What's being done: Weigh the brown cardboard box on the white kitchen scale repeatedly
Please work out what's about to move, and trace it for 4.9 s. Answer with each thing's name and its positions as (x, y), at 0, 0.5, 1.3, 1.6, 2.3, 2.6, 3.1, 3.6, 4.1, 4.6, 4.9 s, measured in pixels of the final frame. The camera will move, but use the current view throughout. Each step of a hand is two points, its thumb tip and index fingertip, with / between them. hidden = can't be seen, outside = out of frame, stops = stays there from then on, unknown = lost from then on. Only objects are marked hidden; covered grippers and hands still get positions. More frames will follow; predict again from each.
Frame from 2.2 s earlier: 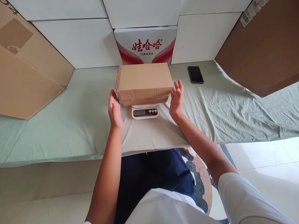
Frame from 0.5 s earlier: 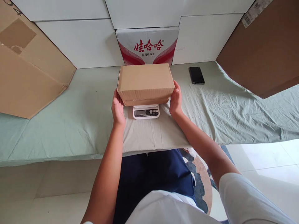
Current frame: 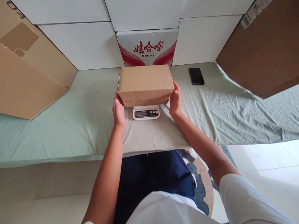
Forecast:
small brown cardboard box: (146, 85) (146, 85) (146, 85) (146, 85) (146, 85) (145, 85) (146, 82) (140, 65) (143, 71) stops
left hand: (114, 101)/(119, 89) (114, 102)/(119, 89) (116, 101)/(122, 89) (116, 101)/(122, 90) (116, 101)/(124, 90) (115, 101)/(121, 89) (118, 99)/(125, 89) (113, 71)/(122, 69) (116, 74)/(128, 73) (119, 74)/(129, 72) (111, 76)/(117, 73)
right hand: (176, 90)/(172, 82) (176, 90)/(172, 81) (175, 91)/(171, 82) (175, 91)/(171, 82) (174, 92)/(170, 82) (174, 92)/(170, 82) (170, 89)/(167, 78) (157, 68)/(157, 59) (159, 71)/(157, 67) (160, 72)/(158, 69) (164, 71)/(165, 67)

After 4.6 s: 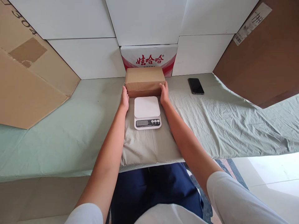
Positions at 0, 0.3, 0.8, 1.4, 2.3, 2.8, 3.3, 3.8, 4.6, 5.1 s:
small brown cardboard box: (145, 82) (145, 82) (145, 82) (145, 82) (146, 81) (146, 82) (145, 82) (144, 77) (146, 94) (147, 95)
left hand: (121, 84)/(131, 82) (113, 85)/(119, 82) (118, 86)/(127, 83) (121, 86)/(130, 83) (123, 87)/(131, 83) (123, 87)/(131, 84) (123, 87)/(132, 84) (121, 88)/(128, 82) (116, 118)/(127, 102) (117, 117)/(127, 102)
right hand: (161, 82)/(159, 79) (165, 82)/(165, 77) (168, 82)/(167, 79) (165, 83)/(163, 79) (161, 83)/(158, 82) (160, 83)/(158, 81) (159, 84)/(158, 80) (161, 76)/(158, 73) (165, 106)/(167, 90) (165, 106)/(166, 92)

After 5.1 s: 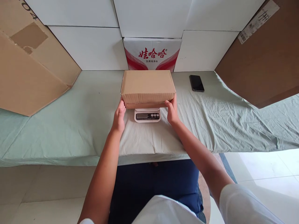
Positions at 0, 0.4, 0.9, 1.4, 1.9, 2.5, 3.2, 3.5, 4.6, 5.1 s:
small brown cardboard box: (148, 89) (148, 89) (147, 89) (147, 89) (147, 89) (147, 89) (149, 86) (149, 68) (147, 76) (148, 76)
left hand: (119, 109)/(129, 95) (119, 109)/(128, 95) (119, 109)/(128, 96) (105, 106)/(112, 91) (110, 105)/(120, 92) (115, 106)/(126, 94) (120, 101)/(126, 89) (124, 75)/(130, 73) (130, 81)/(132, 81) (130, 81)/(133, 78)
right hand: (165, 101)/(167, 87) (165, 100)/(168, 87) (166, 100)/(167, 89) (186, 94)/(186, 86) (182, 93)/(178, 89) (178, 93)/(174, 89) (169, 94)/(168, 84) (168, 79)/(174, 67) (162, 80)/(162, 77) (162, 79)/(161, 75)

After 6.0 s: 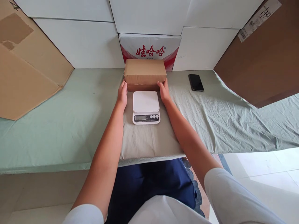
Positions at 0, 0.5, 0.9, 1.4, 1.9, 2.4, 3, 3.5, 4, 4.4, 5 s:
small brown cardboard box: (145, 75) (145, 74) (145, 72) (146, 82) (148, 89) stops
left hand: (126, 81)/(130, 78) (125, 82)/(127, 77) (123, 78)/(127, 73) (113, 101)/(121, 85) (119, 114)/(121, 97) (121, 116)/(121, 97) (104, 109)/(104, 91) (109, 105)/(111, 91) (110, 105)/(112, 92) (111, 106)/(113, 93) (115, 108)/(117, 94)
right hand: (157, 80)/(160, 76) (157, 81)/(159, 74) (159, 77)/(162, 70) (162, 99)/(163, 86) (165, 105)/(169, 93) (164, 105)/(167, 92) (194, 91)/(198, 82) (176, 94)/(178, 86) (174, 94)/(174, 89) (174, 94)/(173, 90) (177, 95)/(174, 87)

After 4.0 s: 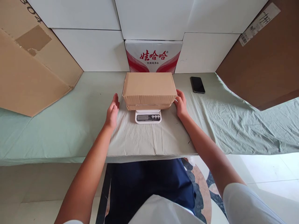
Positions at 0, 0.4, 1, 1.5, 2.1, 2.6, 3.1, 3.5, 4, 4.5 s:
small brown cardboard box: (149, 91) (149, 91) (149, 91) (148, 83) (148, 77) (149, 78) (148, 78) (148, 71) (148, 89) (149, 91)
left hand: (114, 105)/(117, 93) (116, 105)/(118, 94) (119, 107)/(121, 95) (122, 99)/(127, 86) (125, 80)/(132, 77) (113, 77)/(120, 73) (126, 79)/(130, 74) (124, 74)/(128, 68) (122, 108)/(123, 89) (125, 109)/(125, 92)
right hand: (175, 96)/(175, 91) (175, 96)/(174, 91) (177, 96)/(175, 89) (170, 89)/(167, 78) (162, 80)/(162, 72) (173, 74)/(173, 69) (165, 76)/(165, 70) (167, 72)/(167, 64) (168, 102)/(172, 84) (168, 103)/(173, 86)

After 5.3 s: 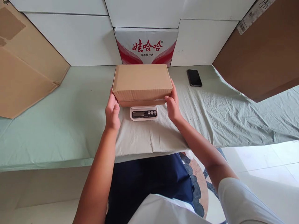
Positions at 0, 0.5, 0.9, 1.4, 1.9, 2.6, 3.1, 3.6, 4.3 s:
left hand: (117, 104)/(117, 86) (108, 103)/(104, 85) (108, 101)/(110, 86) (109, 100)/(114, 86) (110, 100)/(117, 87) (112, 100)/(120, 91) (112, 100)/(121, 92) stops
right hand: (165, 95)/(168, 79) (172, 93)/(175, 78) (175, 91)/(177, 79) (172, 92)/(173, 82) (172, 91)/(170, 83) (173, 90)/(171, 83) (174, 90)/(170, 83) stops

